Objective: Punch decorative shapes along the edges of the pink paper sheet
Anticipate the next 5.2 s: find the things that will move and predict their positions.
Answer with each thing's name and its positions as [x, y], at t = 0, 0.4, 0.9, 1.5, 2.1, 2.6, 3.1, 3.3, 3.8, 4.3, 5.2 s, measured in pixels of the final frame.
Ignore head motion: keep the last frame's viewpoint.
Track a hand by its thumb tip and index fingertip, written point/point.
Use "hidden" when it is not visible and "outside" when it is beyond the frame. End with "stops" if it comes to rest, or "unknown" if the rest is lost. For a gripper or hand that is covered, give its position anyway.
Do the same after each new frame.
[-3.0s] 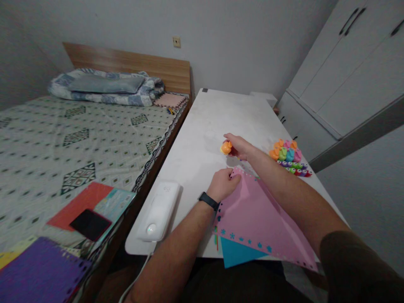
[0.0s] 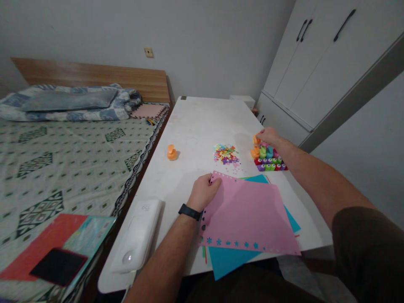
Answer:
orange craft punch: hidden [250, 147] [249, 173] [248, 179] [247, 180] [248, 180] [249, 182] [249, 181] [249, 182] [248, 181] [251, 167]

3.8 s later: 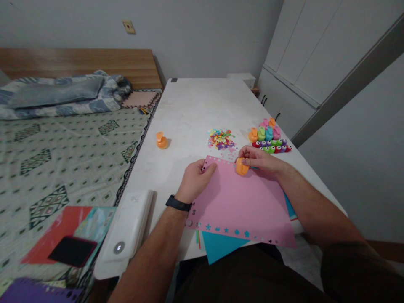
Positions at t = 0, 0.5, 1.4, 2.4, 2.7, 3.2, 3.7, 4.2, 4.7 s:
pink paper sheet: [239, 199] [238, 200] [238, 198] [233, 210] [232, 211] [239, 208] [241, 205] stops
orange craft punch: [242, 167] [241, 166] [245, 151] [170, 141] stops
right hand: [243, 162]/[241, 158] [241, 162]/[245, 157] [248, 144]/[252, 143] [165, 135]/[171, 136] [166, 135]/[171, 137] [200, 122]/[203, 119] unknown

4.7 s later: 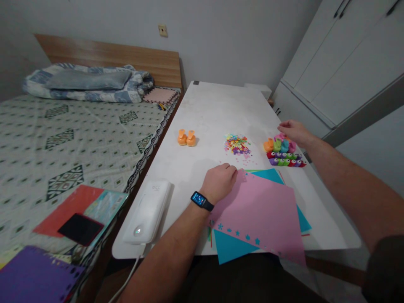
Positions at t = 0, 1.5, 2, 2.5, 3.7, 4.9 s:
pink paper sheet: [256, 210] [255, 209] [253, 204] stops
pink craft punch: [280, 137] [280, 123] [268, 157] [267, 167] [265, 172] [265, 171]
left hand: [237, 173]/[234, 176] [234, 168]/[227, 176] stops

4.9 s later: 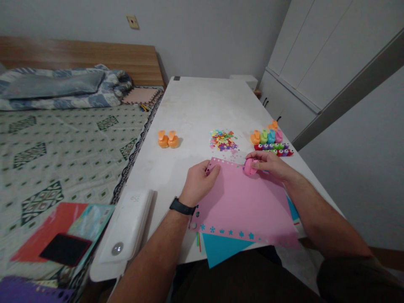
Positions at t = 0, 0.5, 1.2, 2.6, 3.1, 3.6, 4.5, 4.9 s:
pink paper sheet: [241, 200] [241, 200] [242, 210] [243, 207] [243, 206] [241, 206] [243, 198] [242, 197]
pink craft punch: [250, 167] [253, 154] [192, 138] [182, 140] stops
orange craft punch: [273, 126] [273, 126] [273, 126] hidden hidden [265, 112] [259, 163] [258, 166]
right hand: [251, 166]/[247, 160] [257, 150]/[255, 145] [185, 130]/[192, 130] unknown

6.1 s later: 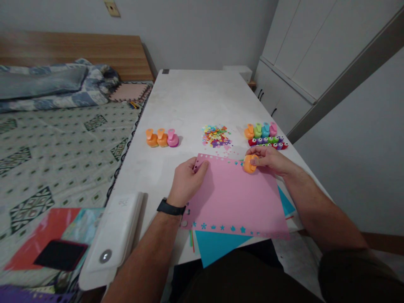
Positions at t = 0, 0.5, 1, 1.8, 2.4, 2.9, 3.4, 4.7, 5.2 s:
pink paper sheet: [233, 195] [234, 196] [233, 197] [235, 203] [232, 206] [232, 208] [231, 208] [231, 207] [233, 205]
orange craft punch: [250, 163] [251, 164] [253, 150] [194, 136] [183, 137] [180, 136] stops
right hand: [250, 163]/[248, 155] [249, 163]/[248, 157] [255, 148]/[252, 141] [188, 133]/[191, 131] [174, 135]/[183, 132] [171, 145]/[179, 130] [178, 143]/[180, 128] [171, 138]/[178, 114] unknown

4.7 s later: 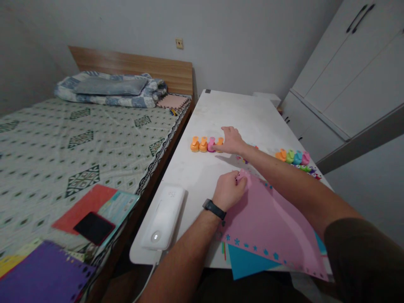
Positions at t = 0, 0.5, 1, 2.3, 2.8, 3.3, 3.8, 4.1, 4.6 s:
pink paper sheet: [268, 223] [269, 221] [270, 220] [265, 208] [261, 197] [266, 204] [288, 215] [301, 217] [390, 232]
pink craft punch: [306, 158] [306, 158] [308, 158] [298, 176] [324, 166] [335, 165] [389, 180] outside outside
left hand: [245, 178]/[240, 186] [246, 178]/[239, 185] [246, 177]/[240, 185] [246, 174]/[239, 180] [240, 168]/[237, 170] [254, 184]/[245, 175] [273, 193]/[265, 187] [279, 189]/[275, 184] outside/[401, 213]

